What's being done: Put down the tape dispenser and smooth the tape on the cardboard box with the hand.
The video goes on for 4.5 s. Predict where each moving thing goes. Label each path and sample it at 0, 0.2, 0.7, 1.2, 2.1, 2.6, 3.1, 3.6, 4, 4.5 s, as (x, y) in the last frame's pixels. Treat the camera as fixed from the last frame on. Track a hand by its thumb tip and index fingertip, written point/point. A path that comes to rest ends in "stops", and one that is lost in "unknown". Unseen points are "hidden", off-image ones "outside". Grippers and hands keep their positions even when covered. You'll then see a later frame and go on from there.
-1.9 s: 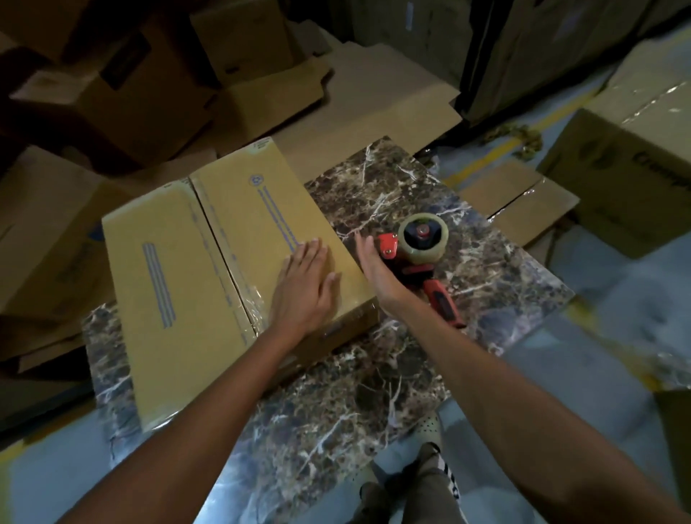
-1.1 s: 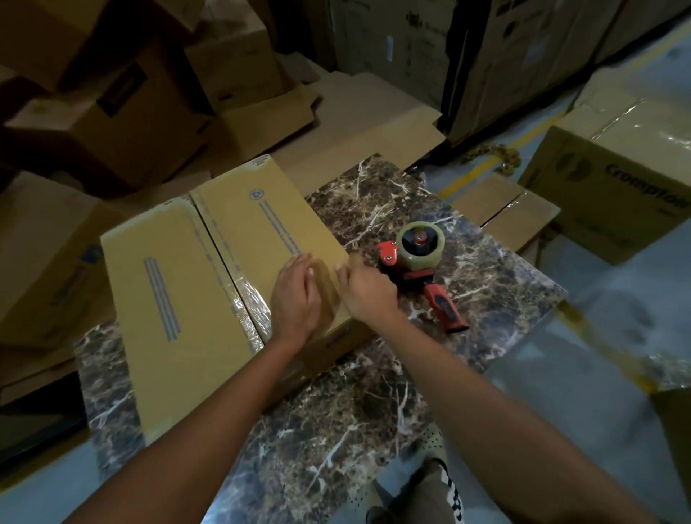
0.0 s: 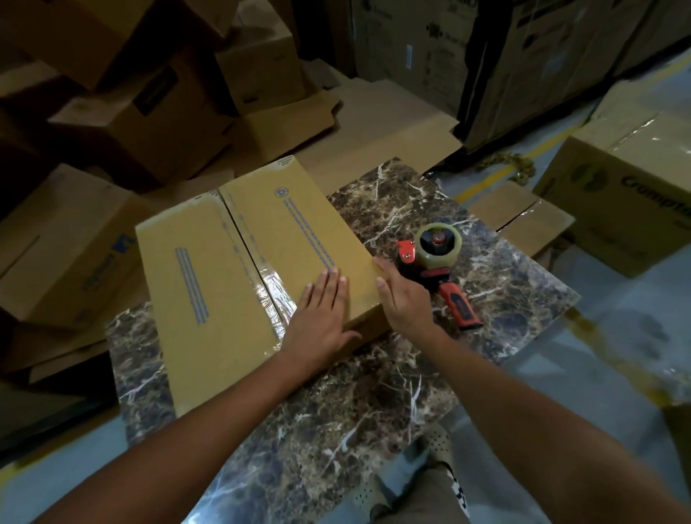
left hand: (362, 329)/(342, 272) (360, 328)/(337, 277) (338, 327)/(314, 294) (311, 333)/(286, 298) (292, 349)/(265, 308) (292, 361)/(256, 331) (242, 377)/(229, 333) (221, 375)/(201, 353) (148, 396)/(172, 377) (200, 342)/(191, 320)
right hand: (379, 274)/(378, 256) (368, 280)/(377, 252) (349, 316)/(341, 288) (325, 321)/(313, 290) (297, 337)/(287, 294) (300, 348)/(287, 295) (251, 352)/(253, 308) (265, 382)/(264, 317) (224, 355)/(247, 325) (221, 340)/(220, 315)

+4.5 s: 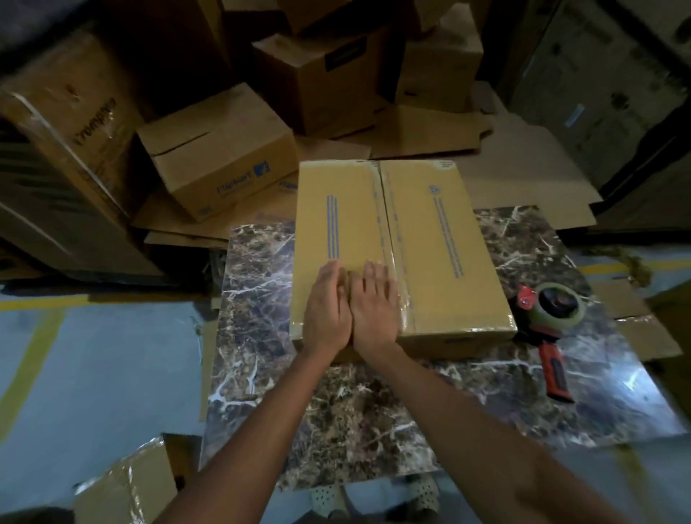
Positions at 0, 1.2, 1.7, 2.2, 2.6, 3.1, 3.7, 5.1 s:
yellow-brown cardboard box with taped seam: (393, 253) (393, 253) (393, 253) (393, 253) (388, 284) (383, 314) (339, 289) (346, 271)
left hand: (342, 283)/(336, 262) (439, 289)/(421, 266) (431, 289)/(419, 270) (356, 283)/(333, 257) (348, 330)/(329, 316) (308, 229)/(295, 203) (203, 296)/(193, 292) (310, 310)/(316, 285)
right hand: (349, 290)/(353, 269) (468, 292)/(473, 274) (479, 297)/(476, 282) (392, 292)/(400, 263) (396, 325)/(407, 313) (332, 312)/(350, 284) (273, 306)/(292, 269) (346, 341)/(357, 320)

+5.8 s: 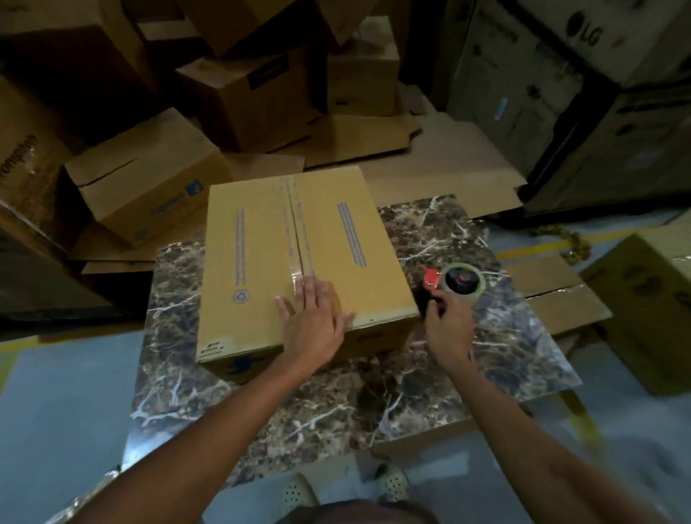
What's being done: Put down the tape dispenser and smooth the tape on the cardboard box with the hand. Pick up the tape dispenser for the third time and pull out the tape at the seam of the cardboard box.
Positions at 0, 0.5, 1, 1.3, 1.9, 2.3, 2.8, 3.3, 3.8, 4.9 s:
red and black tape dispenser with tape roll: (456, 287) (451, 298) (454, 255) (397, 243) (259, 293) (261, 304) (268, 319) (268, 319) (255, 317) (303, 309)
left hand: (347, 306)/(323, 278) (402, 287)/(384, 268) (391, 279)/(386, 266) (340, 256)/(360, 269) (227, 325)/(221, 324) (165, 363)/(162, 355) (180, 359)/(185, 348) (178, 379)/(184, 357) (192, 346)/(202, 345) (262, 360)/(253, 331)
right hand: (433, 301)/(432, 296) (437, 330)/(442, 339) (440, 295)/(448, 297) (414, 285)/(423, 285) (284, 330)/(303, 327) (282, 333)/(304, 326) (296, 334)/(308, 328) (295, 340)/(301, 334) (294, 332)/(299, 329) (336, 325)/(354, 321)

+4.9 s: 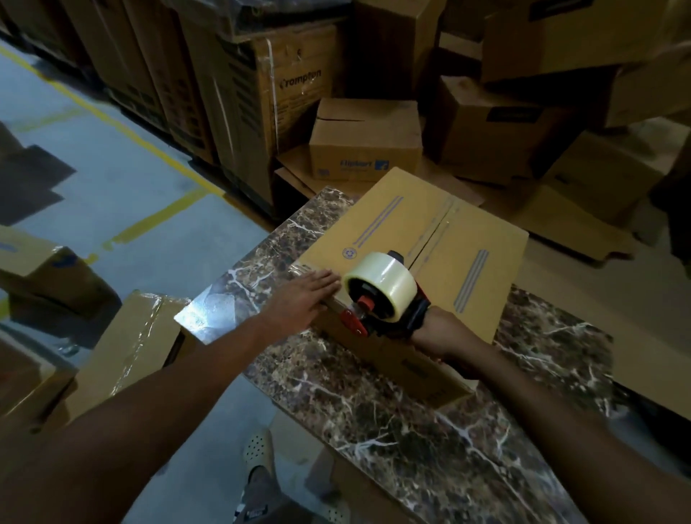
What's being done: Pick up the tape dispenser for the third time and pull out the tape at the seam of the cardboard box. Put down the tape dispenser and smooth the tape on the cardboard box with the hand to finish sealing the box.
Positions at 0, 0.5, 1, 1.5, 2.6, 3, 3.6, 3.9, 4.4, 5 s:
red and black tape dispenser with tape roll: (382, 298) (432, 332) (449, 344) (481, 367) (533, 412) (504, 395) (507, 394) (522, 426) (510, 444) (532, 411)
left hand: (324, 307)/(336, 282) (324, 299)/(337, 283) (375, 335)/(383, 318) (419, 373)/(424, 343) (438, 395)/(457, 367) (437, 392)/(460, 369) (433, 396)/(460, 369) (442, 404)/(463, 371) (436, 391)/(460, 368) (433, 388)/(463, 366)
right hand: (395, 329)/(412, 340) (458, 371)/(460, 371) (468, 383)/(467, 368) (505, 411)/(494, 382) (559, 455)/(553, 438) (526, 444)/(529, 440) (539, 445)/(546, 452) (559, 474)/(569, 473) (532, 496)/(535, 485) (490, 413)/(501, 426)

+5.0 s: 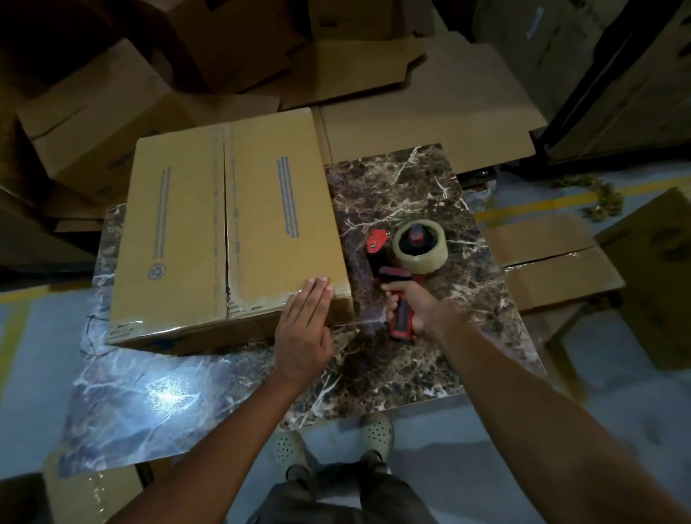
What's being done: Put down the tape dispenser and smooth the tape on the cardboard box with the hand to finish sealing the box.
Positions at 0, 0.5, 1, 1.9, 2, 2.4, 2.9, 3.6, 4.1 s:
left hand: (317, 324)/(327, 285) (325, 319)/(328, 283) (293, 271)/(300, 244) (292, 269)/(302, 245) (291, 269)/(301, 245) (291, 270)/(302, 245) (290, 270)/(299, 246) (257, 289)/(259, 256) (268, 311)/(259, 265)
right hand: (383, 292)/(394, 296) (395, 277)/(407, 302) (354, 240)/(348, 237) (399, 256)/(363, 251) (389, 251)/(352, 240) (355, 262)/(338, 256) (359, 262)/(342, 250) (289, 270)/(308, 246) (292, 306)/(300, 264)

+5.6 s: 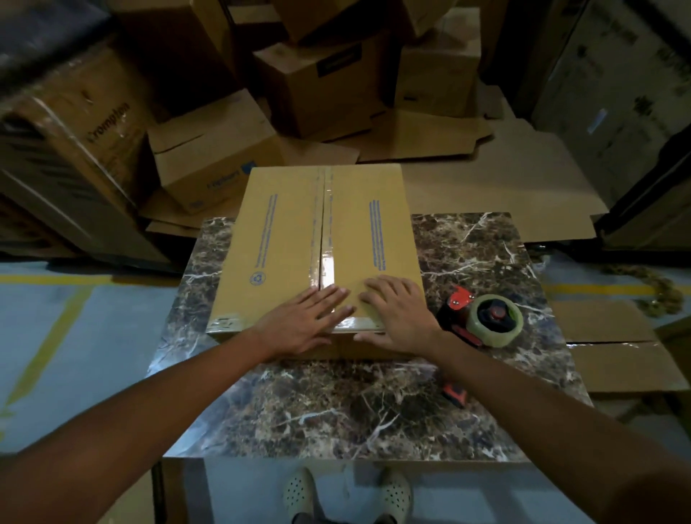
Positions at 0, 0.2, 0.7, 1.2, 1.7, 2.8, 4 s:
left hand: (333, 337)/(350, 301) (312, 331)/(321, 291) (305, 342)/(314, 292) (265, 332)/(270, 292) (241, 301)/(244, 281) (252, 304)/(257, 289) (303, 281)/(301, 258)
right hand: (354, 335)/(365, 299) (333, 322)/(343, 298) (325, 343)/(333, 304) (294, 329)/(311, 294) (266, 324)/(289, 294) (254, 318)/(263, 283) (313, 281)/(333, 261)

